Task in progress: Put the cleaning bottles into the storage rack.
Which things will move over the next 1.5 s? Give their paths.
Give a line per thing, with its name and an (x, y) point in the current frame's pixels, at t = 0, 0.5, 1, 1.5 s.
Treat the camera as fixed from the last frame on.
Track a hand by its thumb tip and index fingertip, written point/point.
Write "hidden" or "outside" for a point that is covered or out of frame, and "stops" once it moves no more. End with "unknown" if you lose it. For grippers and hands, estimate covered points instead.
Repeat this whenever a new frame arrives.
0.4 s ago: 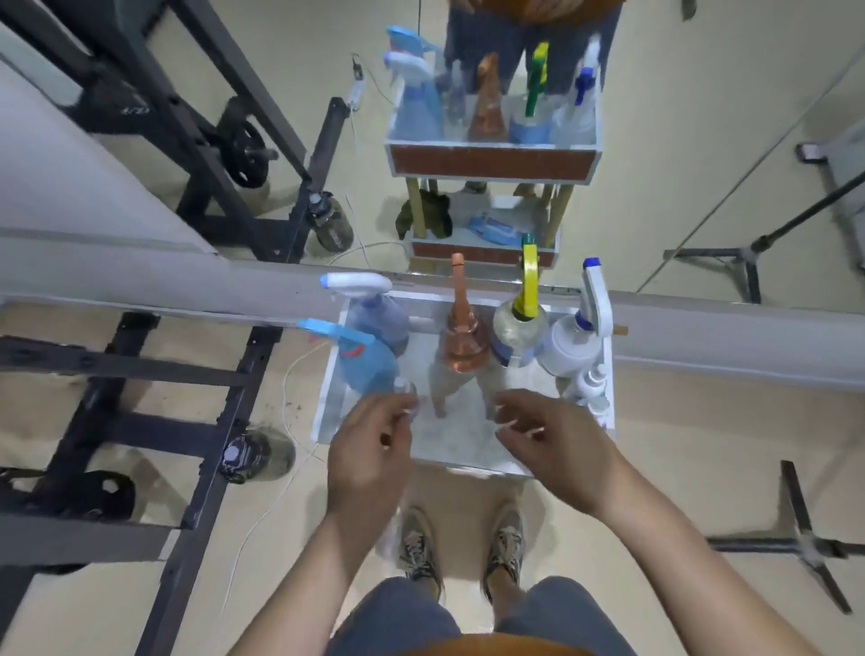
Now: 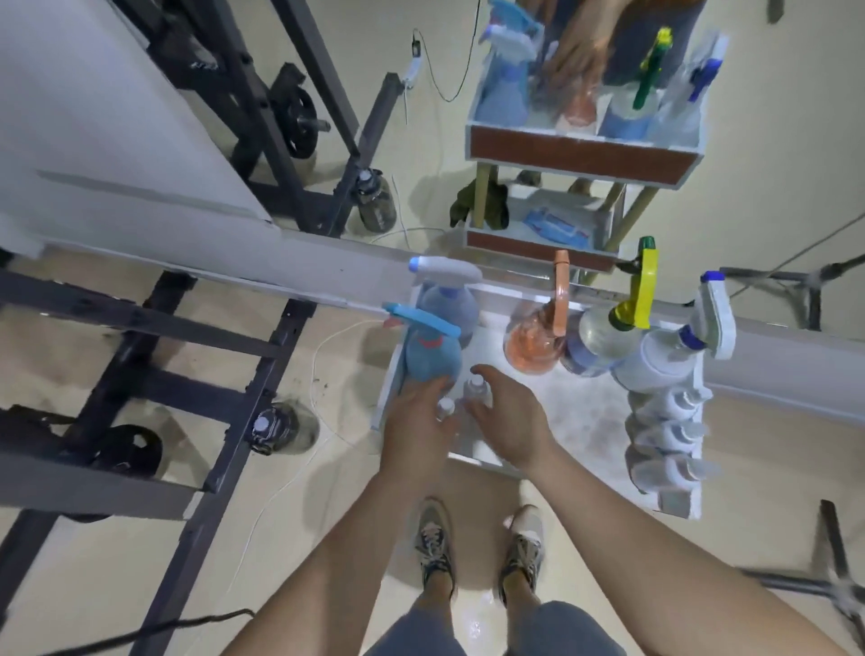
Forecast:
small clear spray bottle: (454, 395) (410, 392) (399, 383) (401, 383)
small clear spray bottle: (445, 411) (438, 419) (418, 402) (422, 403)
small clear spray bottle: (474, 396) (456, 400) (440, 403) hidden
left hand: (457, 406)/(459, 382) (411, 391)/(415, 376) (402, 383)/(404, 373) (407, 382)/(401, 376)
right hand: (471, 397)/(472, 371) (452, 404)/(449, 386) (422, 394)/(431, 391) (428, 401)/(435, 393)

